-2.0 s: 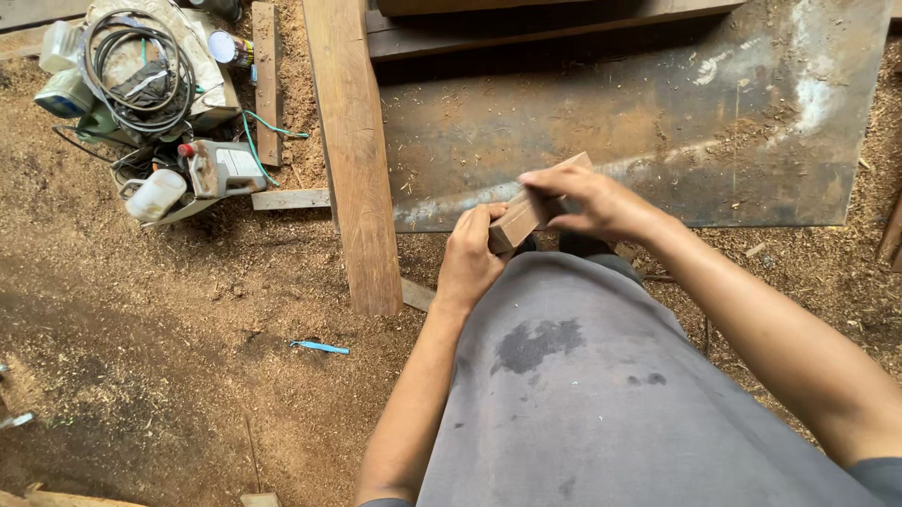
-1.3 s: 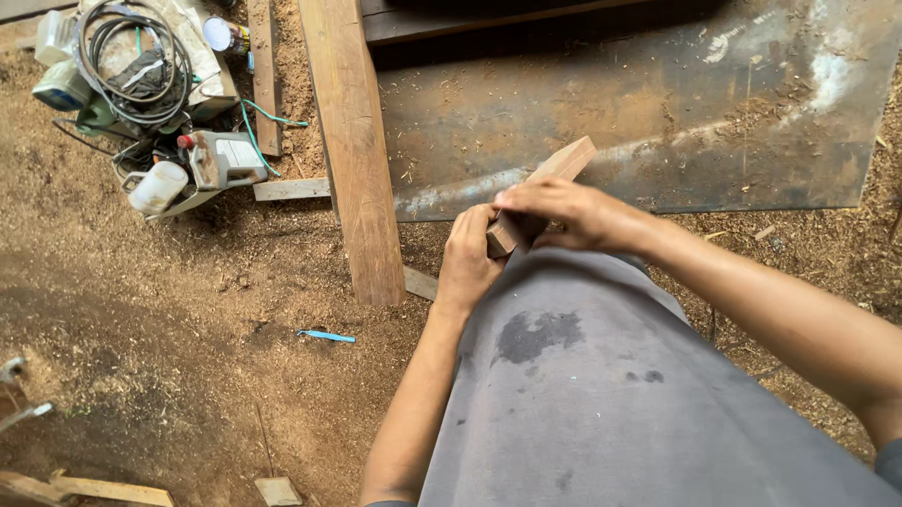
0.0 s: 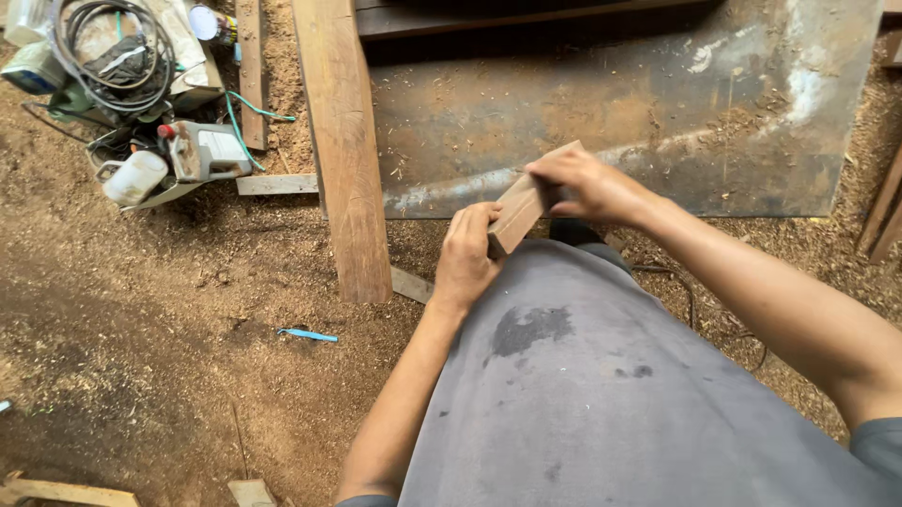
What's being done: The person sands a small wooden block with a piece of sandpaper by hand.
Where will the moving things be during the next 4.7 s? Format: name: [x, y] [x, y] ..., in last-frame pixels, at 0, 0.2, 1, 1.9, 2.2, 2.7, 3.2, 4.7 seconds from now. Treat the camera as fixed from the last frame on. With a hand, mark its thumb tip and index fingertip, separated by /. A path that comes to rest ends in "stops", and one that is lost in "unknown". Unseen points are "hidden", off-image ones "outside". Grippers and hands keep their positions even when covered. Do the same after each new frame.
small wooden block: [533, 199] [532, 190] [536, 184] [528, 183] [531, 181] [535, 186] [539, 187] [546, 184]
piece of sandpaper: [551, 192] [515, 222] [513, 208] [548, 187] [532, 198] [558, 177] [566, 179] [565, 157]
left hand: [506, 240]/[494, 212] [499, 230]/[492, 210] [503, 217]/[493, 189] [506, 217]/[498, 192] [508, 216]/[493, 194] [509, 227]/[496, 202] [512, 227]/[502, 204] [522, 236]/[515, 207]
right hand: [547, 212]/[521, 169] [535, 245]/[505, 193] [529, 236]/[499, 180] [555, 186]/[549, 174] [542, 202]/[543, 190] [566, 170]/[560, 163] [561, 171]/[568, 169] [567, 171]/[562, 158]

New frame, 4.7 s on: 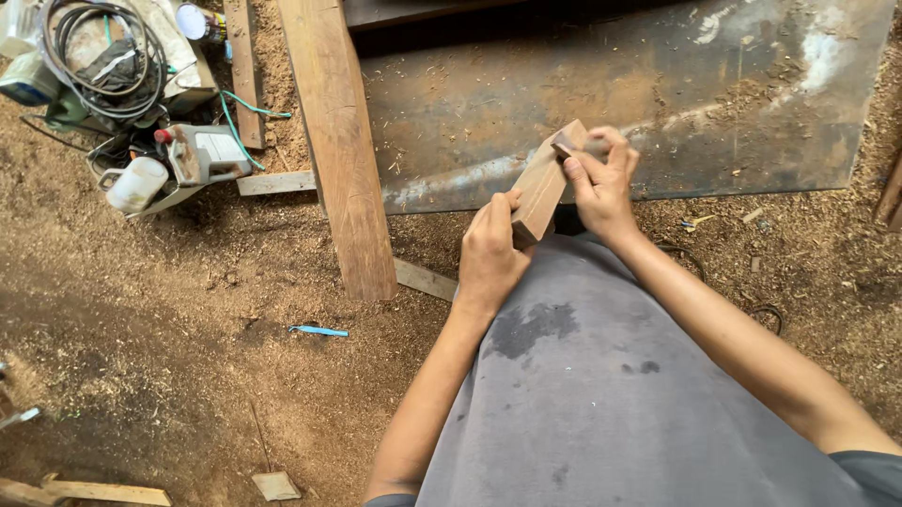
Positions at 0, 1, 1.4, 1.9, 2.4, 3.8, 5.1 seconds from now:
small wooden block: [545, 180] [549, 176] [537, 189] [542, 184] [544, 183] [549, 179] [511, 167]
piece of sandpaper: [567, 148] [527, 178] [534, 151] [492, 214] [568, 139] [596, 125] [565, 183]
left hand: [522, 234]/[513, 206] [531, 238]/[507, 210] [526, 242]/[503, 210] [522, 248]/[507, 222] [545, 239]/[510, 204] [538, 222]/[523, 184] [476, 190]/[461, 172]
right hand: [569, 163]/[563, 149] [532, 187]/[517, 168] [538, 163]/[539, 153] [515, 242]/[505, 219] [561, 159]/[561, 150] [589, 132]/[592, 135] [559, 191]/[568, 181]

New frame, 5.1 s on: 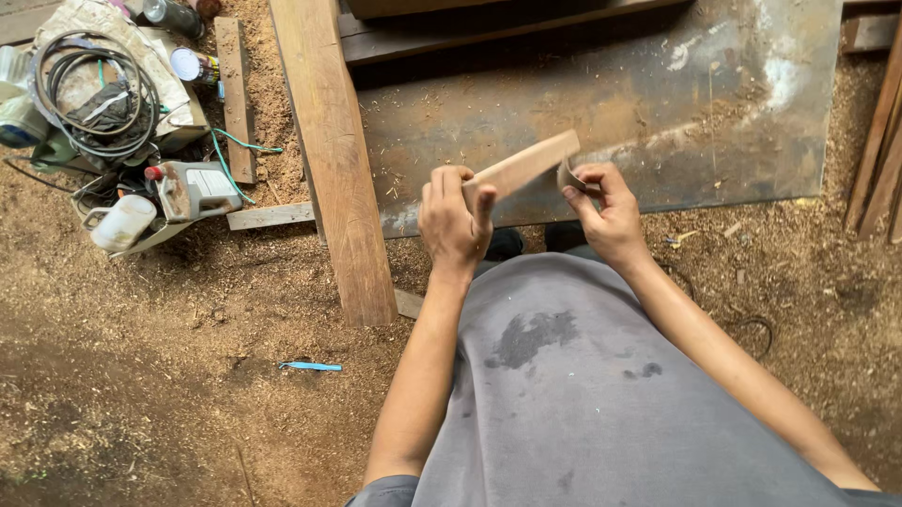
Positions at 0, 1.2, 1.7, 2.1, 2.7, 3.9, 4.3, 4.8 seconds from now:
small wooden block: [520, 168] [565, 178] [562, 199] [555, 201] [559, 201] [561, 193] [561, 193] [564, 215]
piece of sandpaper: [572, 179] [551, 186] [555, 177] [554, 197] [550, 196] [559, 237] [551, 233] [570, 208]
left hand: [491, 188]/[469, 178] [559, 211]/[535, 194] [572, 229]/[544, 204] [567, 231]/[538, 208] [564, 237]/[533, 210] [554, 245]/[537, 213] [540, 250]/[535, 222] [544, 248]/[542, 215]
right hand: [567, 187]/[575, 177] [599, 204]/[579, 197] [583, 195]/[570, 194] [579, 224]/[553, 191] [569, 235]/[550, 189] [583, 254]/[538, 204] [577, 248]/[537, 200] [576, 233]/[543, 181]

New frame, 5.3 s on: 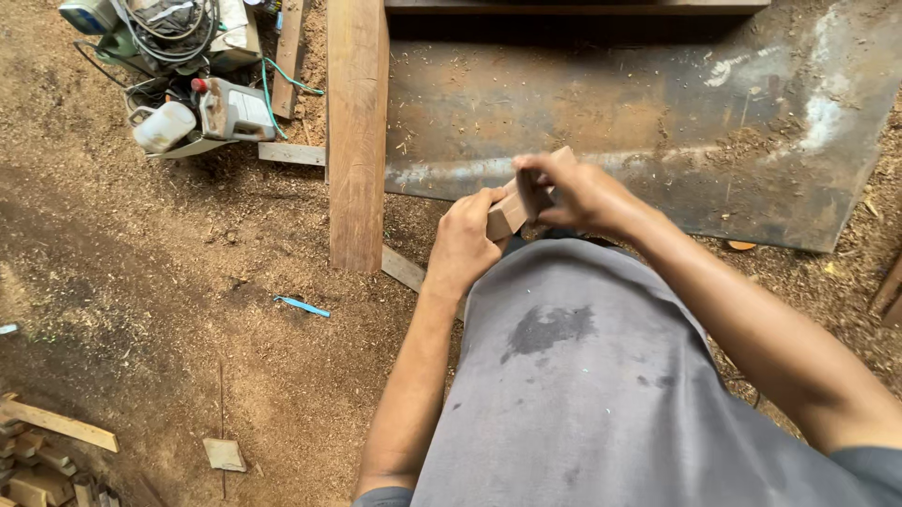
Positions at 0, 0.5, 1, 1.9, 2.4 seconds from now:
small wooden block: [527, 194] [530, 183] [522, 189] [506, 192] [502, 188]
piece of sandpaper: [533, 193] [502, 235] [510, 215] [522, 194] [481, 221]
left hand: [499, 228]/[500, 196] [498, 230]/[490, 196] [490, 229]/[492, 194] [470, 224]/[480, 190] [467, 221]/[473, 187]
right hand: [538, 225]/[515, 162] [525, 249]/[498, 190] [524, 233]/[500, 170] [513, 219]/[503, 155] [504, 231]/[495, 194]

